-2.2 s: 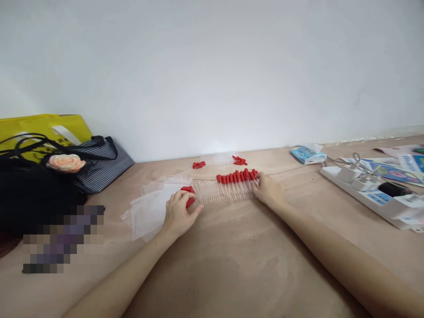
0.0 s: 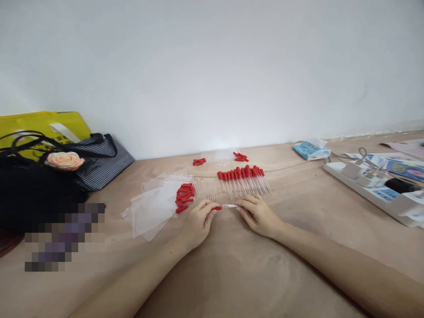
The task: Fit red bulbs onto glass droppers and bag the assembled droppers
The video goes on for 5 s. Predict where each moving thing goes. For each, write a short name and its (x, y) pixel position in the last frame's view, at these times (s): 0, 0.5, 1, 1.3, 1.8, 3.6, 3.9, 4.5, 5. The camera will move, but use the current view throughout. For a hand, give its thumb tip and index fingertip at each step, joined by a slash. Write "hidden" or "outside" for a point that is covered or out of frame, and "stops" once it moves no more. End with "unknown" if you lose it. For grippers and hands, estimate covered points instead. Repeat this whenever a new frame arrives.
red rubber bulb: (217, 208) (214, 210) (218, 217) (219, 220) (216, 214) hidden (217, 176) stops
clear glass dropper tube: (231, 206) (228, 210) (230, 216) (230, 220) (229, 212) hidden hidden (220, 190) (220, 190)
red rubber bulb: hidden hidden hidden hidden hidden (188, 201) (201, 207) (215, 208) (215, 207)
clear glass dropper tube: hidden hidden hidden hidden hidden hidden (221, 177) (230, 204) (228, 206)
left hand: (214, 210)/(222, 210) (218, 210)/(220, 212) (221, 218)/(222, 222) (224, 221)/(223, 225) (219, 214)/(220, 216) (187, 203)/(185, 207) (202, 208)/(203, 211) (216, 208)/(219, 209) (217, 208)/(219, 210)
right hand: (240, 210)/(232, 207) (236, 215)/(228, 214) (237, 216)/(234, 219) (234, 220)/(233, 223) (234, 215)/(229, 214) unknown

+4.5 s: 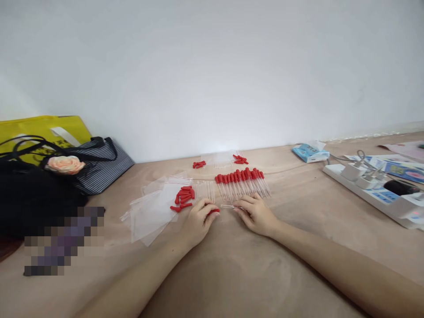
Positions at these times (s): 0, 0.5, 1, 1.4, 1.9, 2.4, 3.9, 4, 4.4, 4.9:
red rubber bulb: (215, 211) (215, 210) (214, 212) (215, 218) (215, 215) (215, 216) hidden hidden (213, 181) (213, 181)
clear glass dropper tube: (230, 207) (228, 209) (226, 213) (227, 216) (227, 214) (228, 214) hidden hidden (217, 194) (217, 194)
red rubber bulb: hidden hidden hidden hidden hidden hidden (186, 197) (192, 196) (217, 211) (217, 210)
clear glass dropper tube: hidden hidden hidden hidden hidden hidden hidden hidden (231, 183) (230, 206)
left hand: (216, 212)/(219, 212) (217, 212)/(220, 213) (217, 213)/(219, 215) (220, 219)/(221, 223) (221, 218)/(222, 217) (218, 220)/(221, 216) (189, 198)/(186, 202) (192, 196)/(190, 200) (218, 214)/(222, 213) (220, 213)/(222, 215)
right hand: (237, 210)/(232, 208) (236, 214)/(230, 213) (234, 218)/(228, 216) (236, 216)/(231, 219) (232, 214)/(228, 217) (232, 216)/(229, 214) (209, 191)/(209, 187) (208, 191)/(208, 187) (235, 188)/(234, 192) (238, 212)/(233, 211)

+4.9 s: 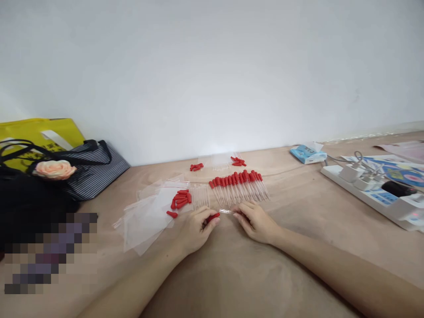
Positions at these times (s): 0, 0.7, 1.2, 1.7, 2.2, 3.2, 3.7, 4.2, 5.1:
red rubber bulb: (215, 216) (211, 218) (213, 227) (215, 227) (218, 220) (211, 184) stops
clear glass dropper tube: (228, 211) (226, 219) (226, 225) (227, 223) (226, 220) (215, 196) hidden hidden (213, 197)
red rubber bulb: (172, 215) (172, 215) (172, 215) (172, 215) (172, 215) (172, 215) (174, 214) (185, 211) (216, 221)
clear glass dropper tube: hidden hidden hidden hidden hidden hidden hidden (215, 185) (234, 209)
left hand: (218, 219)/(221, 220) (216, 219)/(219, 223) (222, 228)/(219, 233) (222, 226)/(222, 231) (218, 221)/(222, 226) (200, 209)/(197, 203) (175, 213)/(176, 212) (190, 216)/(188, 213) (219, 223)/(222, 225)
right hand: (237, 216)/(232, 216) (234, 223)/(229, 224) (234, 225)/(231, 228) (231, 225)/(227, 227) (229, 222)/(226, 223) (215, 188)/(215, 187) (207, 196)/(208, 191) (212, 187)/(216, 192) (243, 213)/(233, 210)

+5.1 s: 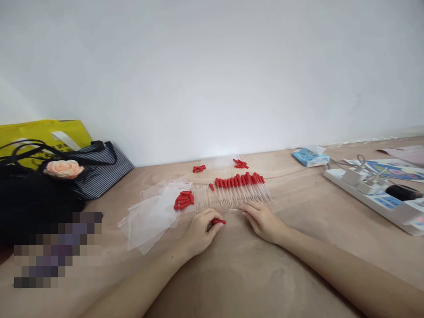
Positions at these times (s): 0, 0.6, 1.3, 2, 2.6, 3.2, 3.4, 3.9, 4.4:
red rubber bulb: (219, 221) (219, 214) (217, 220) (220, 219) (223, 220) (219, 220) (219, 209) (213, 184) hidden
clear glass dropper tube: (237, 210) (231, 212) (229, 220) (230, 219) (230, 221) (229, 220) (232, 210) hidden hidden
left hand: (222, 223)/(225, 226) (221, 216)/(226, 217) (221, 220)/(223, 225) (221, 223)/(227, 216) (224, 222)/(230, 222) (219, 222)/(222, 223) (215, 218)/(213, 201) (182, 200)/(180, 199) (186, 206)/(183, 205)
right hand: (246, 214)/(236, 211) (239, 217)/(233, 216) (237, 221)/(233, 223) (236, 220)/(234, 221) (236, 221)/(231, 224) (234, 222)/(230, 219) (237, 213)/(233, 213) (215, 194)/(213, 189) (211, 195)/(212, 193)

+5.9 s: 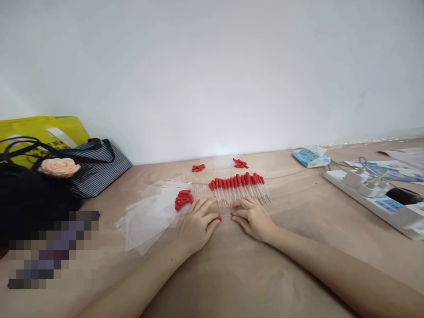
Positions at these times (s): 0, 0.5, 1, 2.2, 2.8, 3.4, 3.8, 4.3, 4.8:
red rubber bulb: (218, 218) (215, 216) (214, 214) (218, 223) (219, 223) (217, 221) (218, 227) (220, 225) (215, 219)
left hand: (217, 220)/(220, 219) (215, 218)/(217, 216) (215, 217)/(217, 212) (219, 222)/(222, 223) (221, 222)/(224, 224) (215, 222)/(220, 220) (221, 226)/(223, 229) (222, 225)/(225, 227) (215, 221)/(220, 216)
right hand: (234, 217)/(231, 218) (234, 218)/(236, 217) (239, 210)/(238, 213) (236, 223)/(223, 221) (232, 224)/(224, 217) (232, 224)/(224, 216) (233, 226)/(226, 225) (231, 226)/(225, 224) (235, 223)/(230, 220)

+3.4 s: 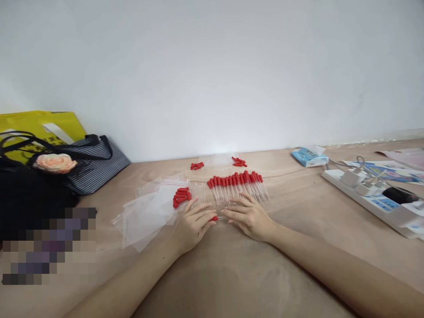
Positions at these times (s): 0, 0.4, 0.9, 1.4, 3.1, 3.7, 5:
red rubber bulb: hidden hidden hidden hidden (174, 200) (201, 204) (215, 216)
clear glass dropper tube: hidden hidden hidden hidden hidden (234, 197) (224, 216)
left hand: (213, 220)/(218, 218) (219, 224)/(220, 226) (219, 222)/(223, 225) (212, 219)/(217, 213) (179, 202)/(174, 201) (200, 207)/(205, 204) (217, 218)/(219, 219)
right hand: (230, 221)/(222, 214) (230, 224)/(224, 222) (229, 224)/(223, 221) (232, 221)/(227, 218) (199, 196)/(202, 193) (239, 202)/(231, 196) (237, 219)/(226, 217)

